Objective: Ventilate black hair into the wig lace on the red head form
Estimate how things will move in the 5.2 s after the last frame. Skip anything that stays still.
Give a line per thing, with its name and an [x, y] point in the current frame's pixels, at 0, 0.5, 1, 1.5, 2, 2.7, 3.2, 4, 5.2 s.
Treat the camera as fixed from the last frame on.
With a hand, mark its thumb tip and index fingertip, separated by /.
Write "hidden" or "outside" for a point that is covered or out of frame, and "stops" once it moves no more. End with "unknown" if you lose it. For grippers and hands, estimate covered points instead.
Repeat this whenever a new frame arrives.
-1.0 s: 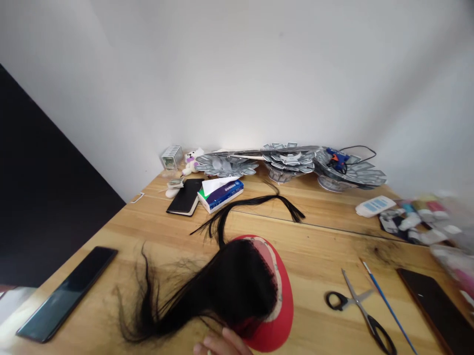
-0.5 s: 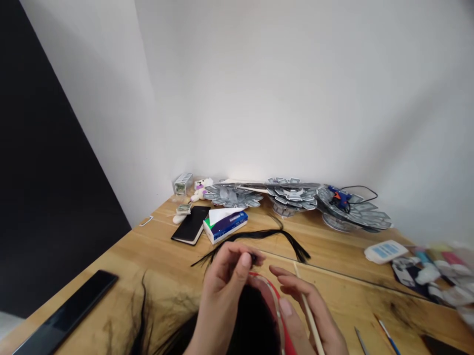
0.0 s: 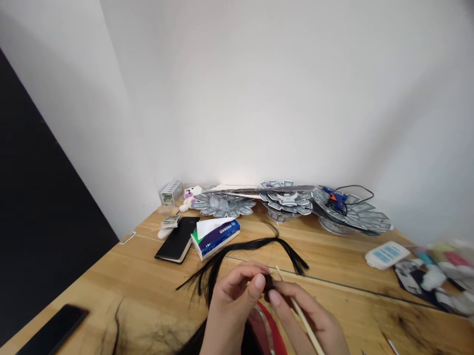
wooden-handled ventilating needle: [305, 346] [305, 318] [316, 330] [335, 327] [338, 335] [333, 331] [328, 327] [381, 328] [440, 322]
thin strand of black hair: [267, 283] [263, 277] [269, 275] [268, 278] [279, 284] [274, 288] [270, 283] [277, 277] [262, 271]
left hand: [266, 275]/[264, 280] [259, 267]/[257, 277] [275, 283]/[270, 266] [266, 274]/[266, 275] [268, 279]/[273, 268] [289, 304]/[282, 298] [276, 285]/[273, 296] [240, 261]/[240, 279] [124, 253]/[114, 257]

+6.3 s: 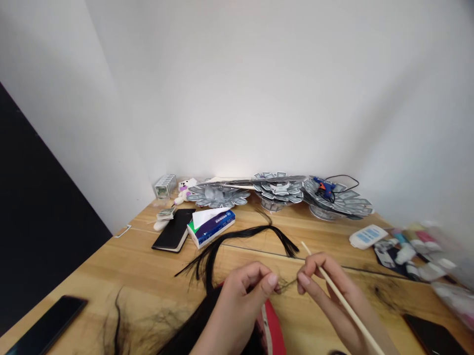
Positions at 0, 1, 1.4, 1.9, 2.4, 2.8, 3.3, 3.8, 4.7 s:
wooden-handled ventilating needle: [344, 301] [355, 329] [310, 323] [359, 335] [379, 314] [385, 297] [373, 296] [383, 292] [321, 315]
thin strand of black hair: [287, 284] [283, 311] [266, 295] [274, 319] [260, 273] [248, 249] [240, 248] [231, 253] [280, 284]
left hand: [281, 271]/[274, 294] [280, 321]/[272, 338] [269, 295]/[272, 320] [248, 302]/[249, 329] [215, 256]/[210, 277] [182, 232]/[174, 234] [151, 233]/[145, 232] [84, 241]/[83, 251] [281, 281]/[276, 311]
right hand: [300, 269]/[306, 280] [292, 297]/[298, 321] [271, 299]/[263, 283] [302, 319]/[317, 346] [314, 274]/[319, 293] [313, 254]/[312, 266] [319, 249]/[321, 262] [360, 260]/[364, 270] [284, 271]/[282, 278]

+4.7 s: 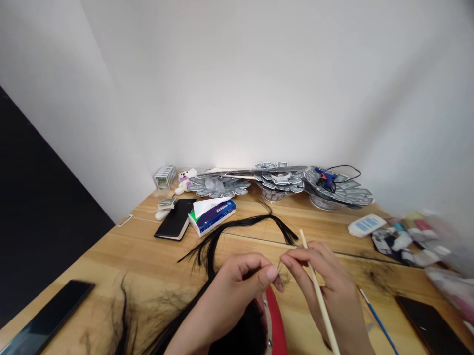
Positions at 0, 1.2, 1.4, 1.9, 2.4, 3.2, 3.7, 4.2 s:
wooden-handled ventilating needle: [320, 296] [409, 293] [424, 299] [399, 298] [282, 308] [357, 313] [319, 307] [330, 320]
thin strand of black hair: [280, 268] [224, 236] [228, 236] [123, 226] [251, 274] [267, 282] [259, 270] [204, 260]
left hand: [282, 265]/[276, 293] [100, 239]/[79, 241] [84, 242]/[69, 242] [106, 224]/[109, 238] [257, 267]/[258, 291] [260, 290]/[259, 288] [262, 276]/[257, 299] [155, 234]/[162, 246]
right hand: [284, 256]/[282, 263] [332, 243]/[331, 251] [342, 235]/[340, 241] [365, 240]/[370, 231] [252, 285]/[243, 258] [285, 265]/[284, 278] [264, 247]/[255, 254] [245, 257]/[246, 275]

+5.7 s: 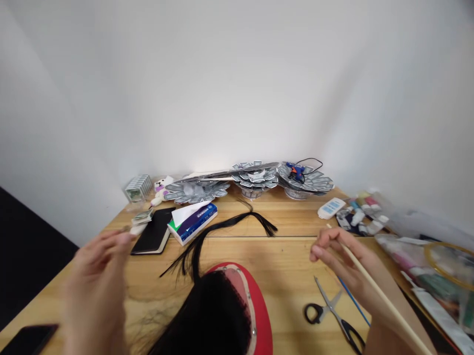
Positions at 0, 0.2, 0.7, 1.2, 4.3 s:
wooden-handled ventilating needle: [378, 290] [330, 291] [306, 289] [340, 288] [437, 343]
thin strand of black hair: hidden hidden [258, 261] [260, 276] hidden
right hand: [310, 244]/[320, 250] [283, 261]/[288, 273] [263, 257]/[270, 263] [289, 249]/[281, 241] [345, 274]/[356, 285]

